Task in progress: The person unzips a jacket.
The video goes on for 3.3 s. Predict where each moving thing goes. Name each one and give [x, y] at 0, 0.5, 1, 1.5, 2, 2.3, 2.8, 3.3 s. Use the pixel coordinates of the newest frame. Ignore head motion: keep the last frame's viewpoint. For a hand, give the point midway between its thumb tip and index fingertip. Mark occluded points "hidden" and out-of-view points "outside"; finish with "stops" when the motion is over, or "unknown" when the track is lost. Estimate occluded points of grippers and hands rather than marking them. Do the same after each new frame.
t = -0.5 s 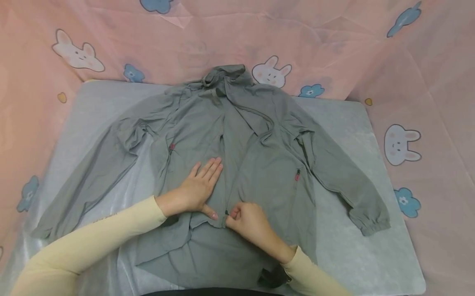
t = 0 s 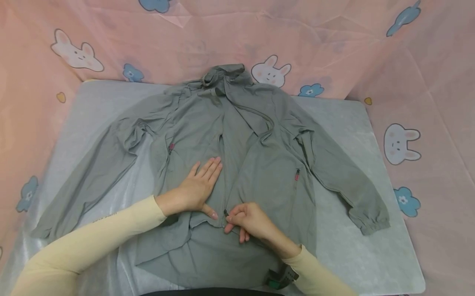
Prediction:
grey zip-up jacket: [226, 164] [225, 163] [225, 164] [225, 166] [225, 174] stops
right hand: [234, 219] [231, 230] [233, 244] [238, 244] [244, 261] [248, 190] [241, 173] unknown

